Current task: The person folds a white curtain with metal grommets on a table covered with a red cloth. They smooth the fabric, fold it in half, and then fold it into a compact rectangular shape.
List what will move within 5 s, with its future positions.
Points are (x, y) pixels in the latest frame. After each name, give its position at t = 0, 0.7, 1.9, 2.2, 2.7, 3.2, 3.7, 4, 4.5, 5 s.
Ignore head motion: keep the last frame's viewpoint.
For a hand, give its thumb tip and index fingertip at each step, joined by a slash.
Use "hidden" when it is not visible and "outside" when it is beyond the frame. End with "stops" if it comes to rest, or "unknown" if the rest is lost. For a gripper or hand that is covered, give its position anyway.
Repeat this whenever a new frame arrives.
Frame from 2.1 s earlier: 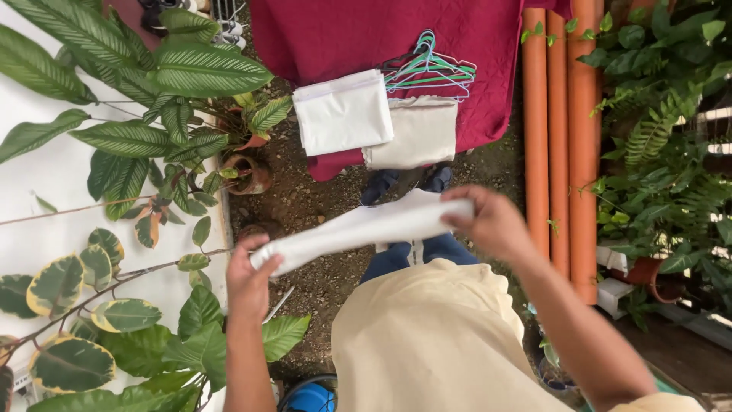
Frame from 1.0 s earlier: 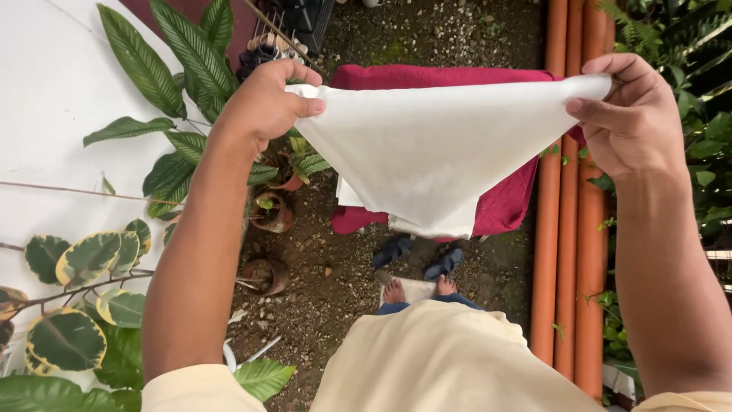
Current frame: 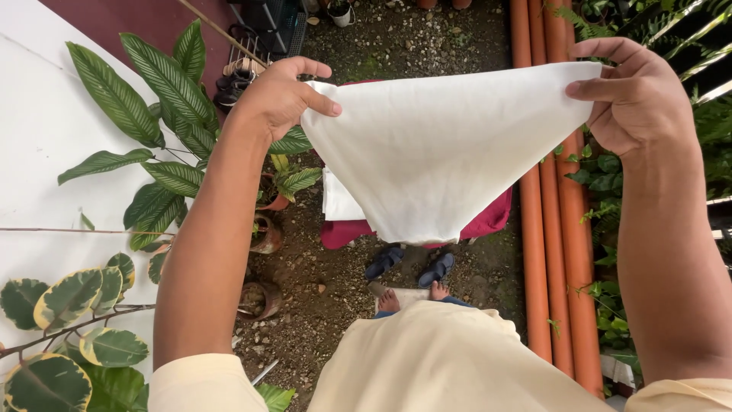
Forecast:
white curtain with metal grommets: (432, 143) (446, 137) (461, 144) (462, 148) (467, 145) (466, 134) (475, 51) (500, 38) (431, 204) (416, 219)
left hand: (338, 111)/(333, 75) (351, 102)/(338, 77) (384, 113)/(385, 94) (391, 123)/(390, 106) (401, 114)/(403, 110) (384, 82)/(386, 84) outside outside (383, 245)/(389, 241) (378, 267)/(383, 265)
right hand: (565, 89)/(576, 52) (581, 99)/(588, 69) (587, 109)/(591, 77) (591, 112)/(603, 90) (608, 82)/(612, 71) (593, 55)/(586, 58) outside outside (534, 242)/(527, 226) (495, 280)/(490, 271)

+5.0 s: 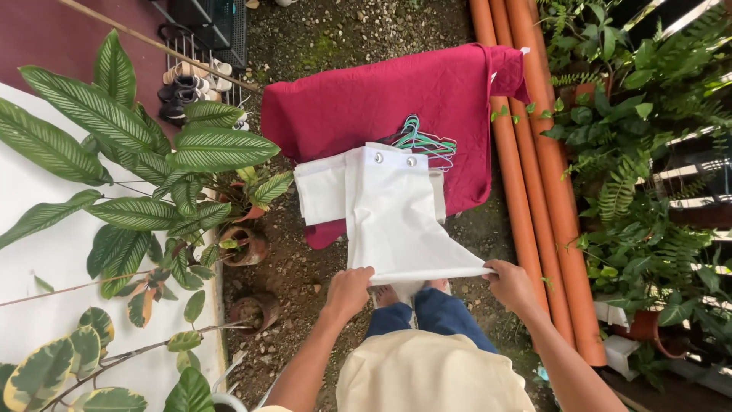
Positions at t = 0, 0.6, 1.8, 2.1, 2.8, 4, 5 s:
white curtain with metal grommets: (398, 223) (416, 197) (379, 180) (382, 186) (383, 186) (402, 276) (395, 212)
left hand: (367, 282)/(372, 278) (380, 242)/(383, 239) (349, 160)/(352, 156) (359, 156)/(363, 152) (353, 162)/(358, 156) (396, 351)/(386, 347) (377, 175)/(372, 169)
right hand: (489, 274)/(482, 265) (498, 222)/(493, 215) (427, 164)/(429, 164) (427, 155)/(431, 150) (435, 149)/(431, 142) (445, 333)/(446, 332) (420, 190)/(431, 186)

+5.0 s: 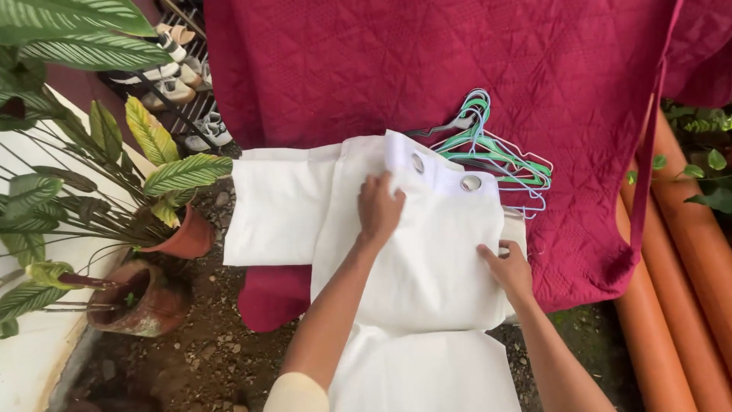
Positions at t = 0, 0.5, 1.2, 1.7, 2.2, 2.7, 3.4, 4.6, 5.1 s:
left hand: (397, 192)/(390, 178) (440, 226)/(441, 210) (407, 187)/(405, 187) (424, 189)/(416, 187) (386, 170)/(371, 172) (377, 182)/(361, 179) (376, 187)/(359, 185) (399, 167)/(385, 161) (401, 162)/(371, 155)
right hand: (480, 245)/(501, 245) (477, 248)/(497, 246) (478, 247)/(497, 244) (478, 248)/(497, 245) (484, 217)/(496, 223) (457, 236)/(461, 225) (467, 205)/(467, 203) (492, 206)/(500, 205) (481, 197)/(495, 207)

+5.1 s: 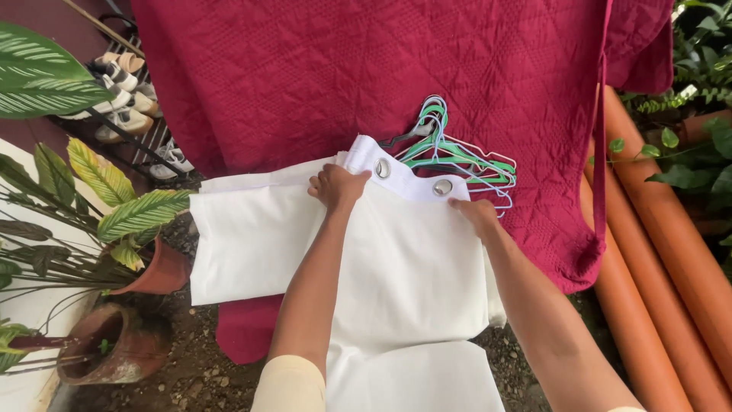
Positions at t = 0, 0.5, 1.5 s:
white curtain with metal grommets: (412, 292) (401, 279) (403, 389)
left hand: (366, 178)/(336, 174) (338, 165)/(324, 162) outside
right hand: (450, 203)/(466, 211) (446, 170)/(458, 161) outside

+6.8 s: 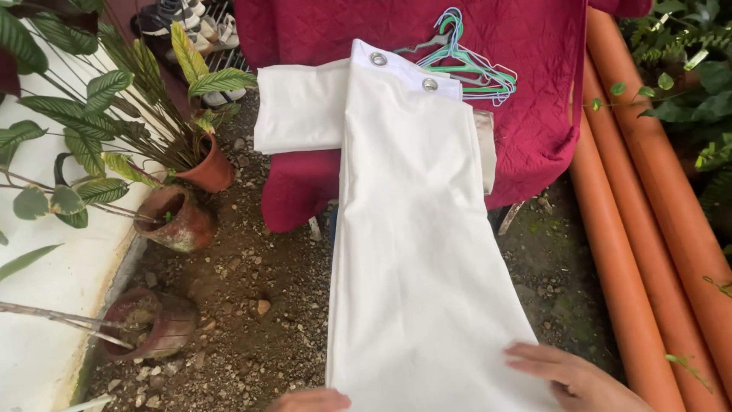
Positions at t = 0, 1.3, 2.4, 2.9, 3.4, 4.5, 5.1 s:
white curtain with metal grommets: (417, 246) (418, 208) (417, 194) (417, 191) (418, 154) (413, 149) (415, 146)
left hand: outside/(356, 411) (345, 271)/(339, 275) (351, 256)/(362, 253) (364, 231)/(356, 222) (347, 111)/(347, 104) (365, 69)/(353, 57) (364, 54)/(342, 44)
right hand: (565, 380)/(506, 365) (506, 280)/(508, 280) (488, 266)/(472, 243) (480, 238)/(478, 232) (492, 117)/(506, 116) (458, 88)/(466, 82) (466, 92)/(481, 77)

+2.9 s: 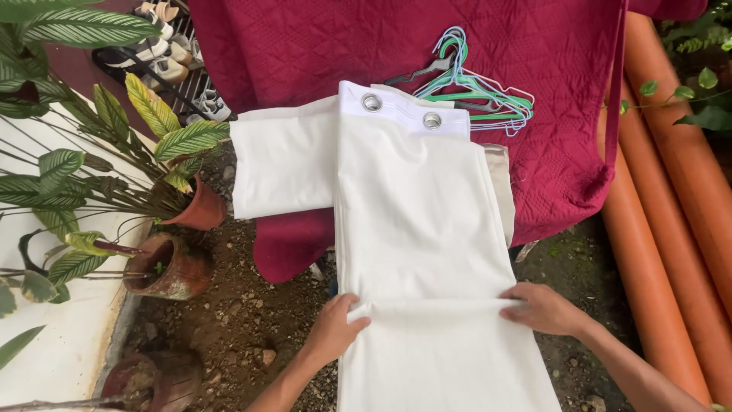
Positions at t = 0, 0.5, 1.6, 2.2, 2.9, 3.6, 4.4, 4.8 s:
white curtain with metal grommets: (426, 257) (425, 236) (418, 198) (420, 196) (422, 197) (419, 137) (425, 119) (488, 96)
left hand: (368, 319)/(358, 301) (336, 193)/(336, 178) (356, 111)/(341, 98) (353, 95)/(327, 84) (338, 276)/(356, 268) (345, 79)/(346, 81) (366, 76)/(356, 80) (399, 75)/(381, 90)
right hand: (503, 312)/(500, 299) (514, 180)/(532, 178) (466, 118)/(476, 109) (476, 123)/(493, 103) (517, 284)/(495, 265) (481, 103)/(501, 100) (457, 107)/(467, 98) (566, 78)/(570, 56)

